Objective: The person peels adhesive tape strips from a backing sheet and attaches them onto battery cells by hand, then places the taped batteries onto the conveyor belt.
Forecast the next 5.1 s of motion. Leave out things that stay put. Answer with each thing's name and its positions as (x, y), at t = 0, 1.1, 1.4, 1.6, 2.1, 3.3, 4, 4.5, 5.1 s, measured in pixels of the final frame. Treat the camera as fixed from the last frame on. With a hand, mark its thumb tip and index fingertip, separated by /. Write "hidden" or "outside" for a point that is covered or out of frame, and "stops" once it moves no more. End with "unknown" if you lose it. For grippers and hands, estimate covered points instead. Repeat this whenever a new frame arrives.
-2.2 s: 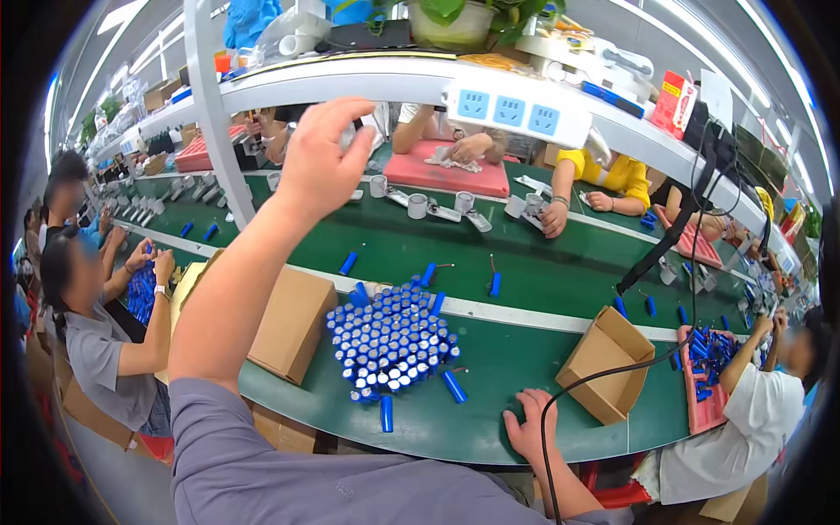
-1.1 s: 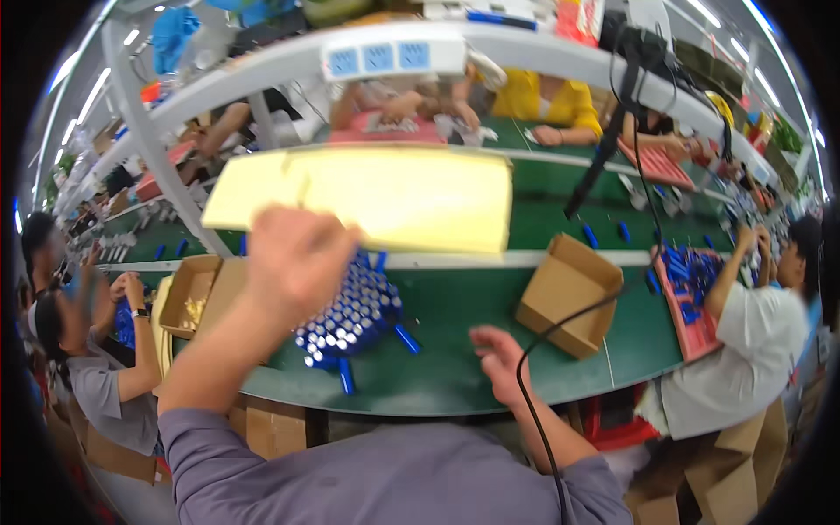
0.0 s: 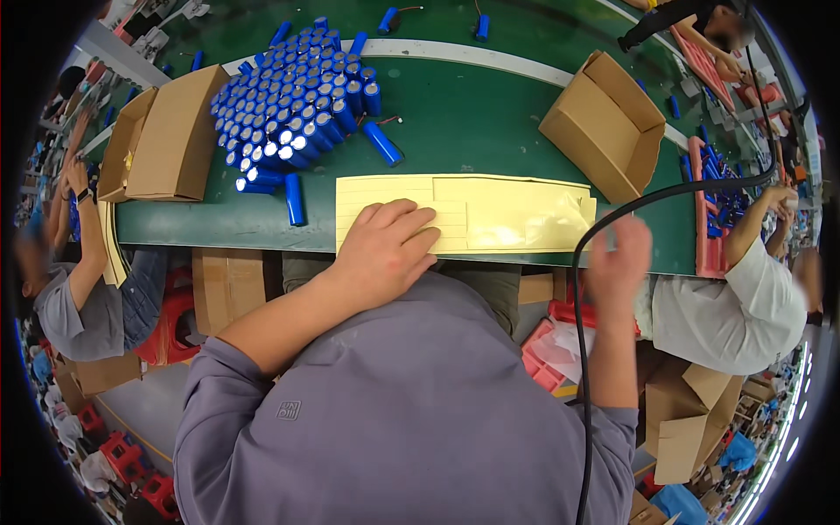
blue battery cell: (382, 142) (392, 146) (406, 130) (448, 140) (460, 166) (452, 165) (432, 166) (447, 170) (472, 152)
yellow-backed black tape strip: hidden (481, 181) (485, 180) (508, 145) (507, 133) (453, 176) (452, 175) (459, 175) (472, 156)
left hand: (425, 261)/(436, 234) (395, 155)/(385, 127) (406, 135)/(400, 119) (437, 154)/(417, 104) (453, 162)/(439, 142) (436, 156)/(436, 154) (446, 172)/(438, 162) (449, 186)/(451, 166) (456, 170)/(455, 142)
right hand: (598, 228)/(609, 209) (490, 193)/(498, 188) (489, 193)/(498, 185) (485, 197)/(517, 162) (473, 197)/(517, 147) (465, 180)/(468, 181) (456, 178)/(467, 163) (468, 186)/(475, 152) (586, 140)/(590, 121)

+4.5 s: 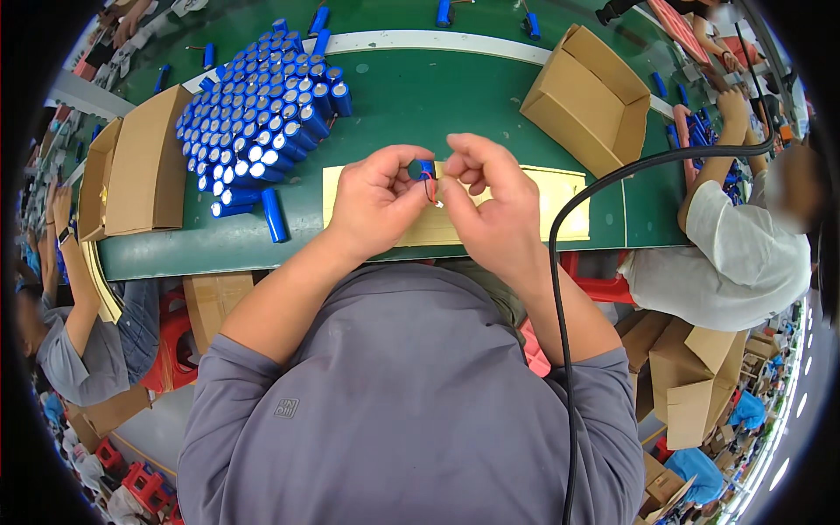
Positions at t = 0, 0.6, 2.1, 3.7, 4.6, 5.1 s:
blue battery cell: (425, 169) (451, 149) outside outside outside hidden
blue battery cell: hidden hidden hidden (409, 132) (428, 130) (434, 156)
blue battery cell: hidden hidden hidden (387, 139) (409, 195) (401, 201)
blue battery cell: hidden hidden hidden (345, 120) (362, 132) (358, 144)
yellow-backed black tape strip: (438, 171) (451, 150) hidden hidden hidden hidden
left hand: (429, 183)/(430, 161) (435, 167)/(431, 136) (402, 207)/(401, 199) (375, 103)/(398, 104) (405, 124)/(410, 135) (401, 139)/(412, 139)
right hand: (450, 182)/(454, 146) (570, 119)/(573, 99) (334, 107)/(324, 63) (408, 164)/(415, 135) (462, 134)/(449, 130) (463, 145)/(445, 155)

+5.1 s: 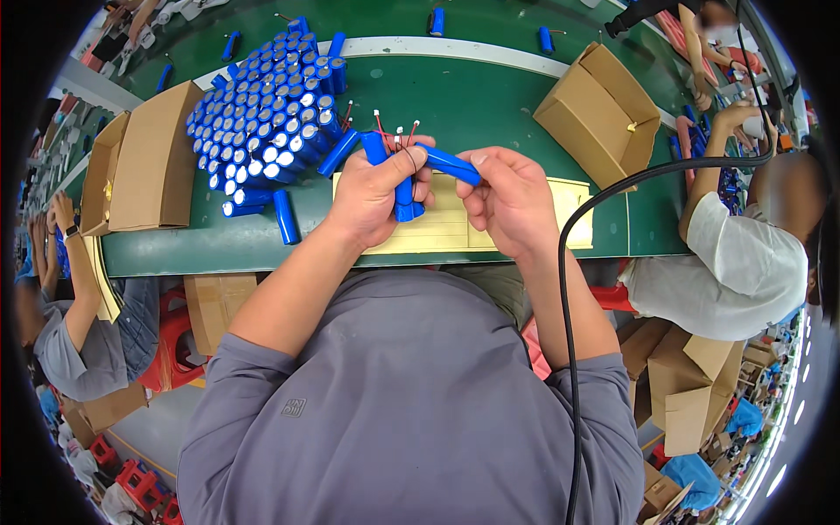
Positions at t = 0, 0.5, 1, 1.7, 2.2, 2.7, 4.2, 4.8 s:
blue battery cell: (403, 199) (403, 198) (408, 205) (407, 210) (410, 215) (411, 215) hidden hidden
blue battery cell: (374, 150) (371, 148) (379, 156) (379, 158) (386, 164) (386, 171) (408, 179) (422, 164)
yellow-backed black tape strip: hidden hidden (515, 144) (473, 153) (450, 185) (442, 178) (466, 158) (477, 145)
left hand: (417, 146)/(427, 146) (408, 141)/(415, 146) (417, 150)/(424, 154) (422, 156)/(428, 155) (427, 166)/(432, 165) (429, 168)/(431, 166) (447, 177)/(445, 150) (457, 171)/(452, 152)
right hand: (477, 154)/(460, 163) (455, 221)/(456, 212) (505, 165)/(518, 145) (452, 185)/(483, 149) (465, 179)/(468, 179) (446, 179)/(458, 171) (481, 156)/(486, 123) (485, 168)/(484, 137)

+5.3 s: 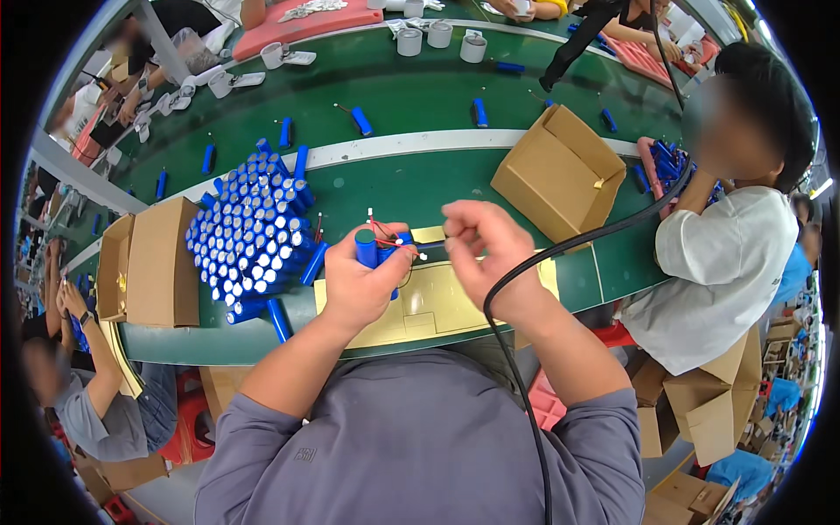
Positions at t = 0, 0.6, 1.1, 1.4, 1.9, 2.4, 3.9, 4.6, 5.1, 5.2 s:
blue battery cell: (406, 241) (406, 247) (407, 252) (407, 255) (422, 247) (463, 174) (463, 131) stops
blue battery cell: hidden hidden hidden hidden (388, 292) (379, 286) (365, 301) (371, 309) stops
blue battery cell: (366, 249) (398, 261) (387, 259) (364, 263) (354, 247) (349, 245) (333, 261) (344, 272) stops
yellow-backed black tape strip: (428, 236) (426, 241) (424, 244) (424, 246) (424, 240) (475, 185) hidden hidden hidden hidden
left hand: (409, 252)/(403, 234) (421, 266)/(414, 251) (408, 262)/(403, 244) (402, 265)/(398, 244) (396, 253)/(399, 232) (382, 253)/(387, 248) (365, 254)/(370, 258) (376, 265)/(379, 261) stops
right hand: (457, 239)/(456, 215) (432, 264)/(414, 239) (422, 263)/(411, 232) (460, 229)/(457, 211) (456, 250)/(452, 201) (473, 198)/(475, 161) (426, 304)/(425, 290) (405, 277)/(412, 277) (395, 274)/(405, 276) (393, 277)/(400, 270)

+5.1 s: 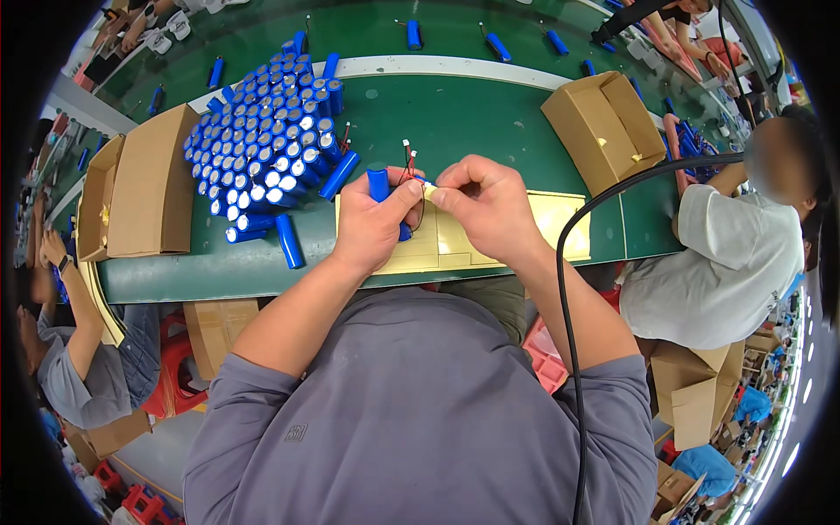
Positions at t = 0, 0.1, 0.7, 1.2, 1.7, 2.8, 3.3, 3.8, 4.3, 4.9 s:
blue battery cell: (420, 184) (420, 183) (453, 211) (460, 201) (466, 177) (536, 42) stops
blue battery cell: (404, 231) (403, 234) hidden hidden hidden (425, 166) (464, 180) (464, 177) (470, 188) (474, 193)
blue battery cell: (379, 185) (379, 187) (394, 189) (419, 209) (387, 173) (378, 142) (401, 157) (399, 161) (409, 167) (415, 167)
yellow-backed black tape strip: (429, 192) (429, 190) (452, 194) (458, 182) (465, 169) hidden hidden hidden hidden hidden
yellow-backed black tape strip: hidden hidden hidden hidden hidden hidden hidden (453, 260) (476, 178) (471, 187)
left hand: (417, 181)/(418, 179) (420, 183)/(421, 181) (435, 200)/(432, 185) (453, 213)/(450, 191) (433, 174)/(434, 155) (415, 130)/(423, 131) (435, 147)/(442, 153) (436, 153)/(445, 155) (445, 162)/(451, 159) (450, 163)/(456, 165)
right hand: (437, 191)/(447, 195) (434, 195)/(441, 188) (464, 194)/(478, 146) (478, 203)/(479, 157) (609, 135)/(605, 124) (441, 173)/(443, 166) (460, 191)/(467, 173) (457, 263)/(457, 256) (486, 179)/(491, 182) (476, 179)/(481, 184)

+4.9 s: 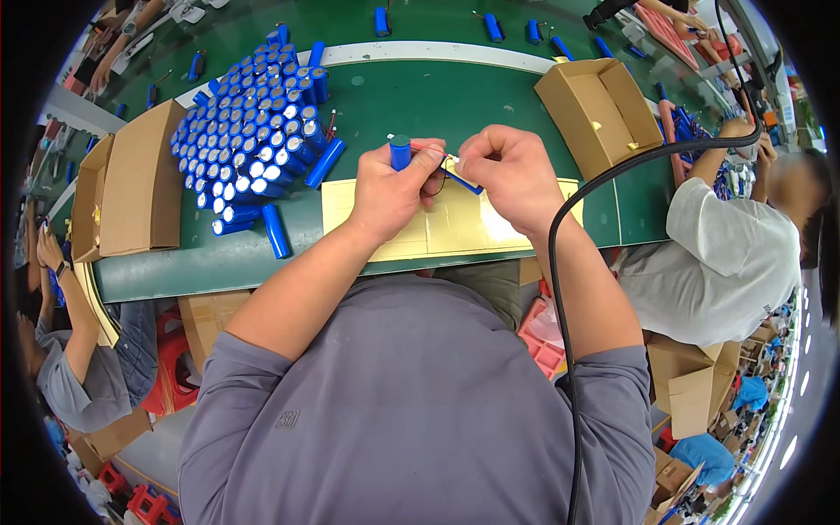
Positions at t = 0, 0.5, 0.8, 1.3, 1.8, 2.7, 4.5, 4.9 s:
blue battery cell: (462, 179) (452, 176) (453, 174) (454, 159) (468, 162) (471, 120) (513, 19) (513, 19)
blue battery cell: (400, 154) (396, 154) (399, 153) (407, 168) (421, 179) (390, 136) (447, 148) (416, 125)
yellow-backed black tape strip: (458, 172) (450, 164) (456, 162) (469, 160) (465, 148) (460, 130) hidden hidden
left hand: (436, 149)/(443, 150) (434, 151)/(440, 151) (440, 156)/(440, 156) (451, 175)/(448, 157) (457, 180)/(454, 161) (434, 136)/(435, 129) (422, 115)/(435, 133) (387, 100)/(404, 110)
right hand: (463, 164)/(468, 169) (449, 159)/(456, 164) (451, 156)/(457, 158) (477, 168)/(488, 127) (483, 170)/(482, 134) (466, 142)/(466, 118) (452, 170)/(456, 154) (434, 184)/(435, 166)

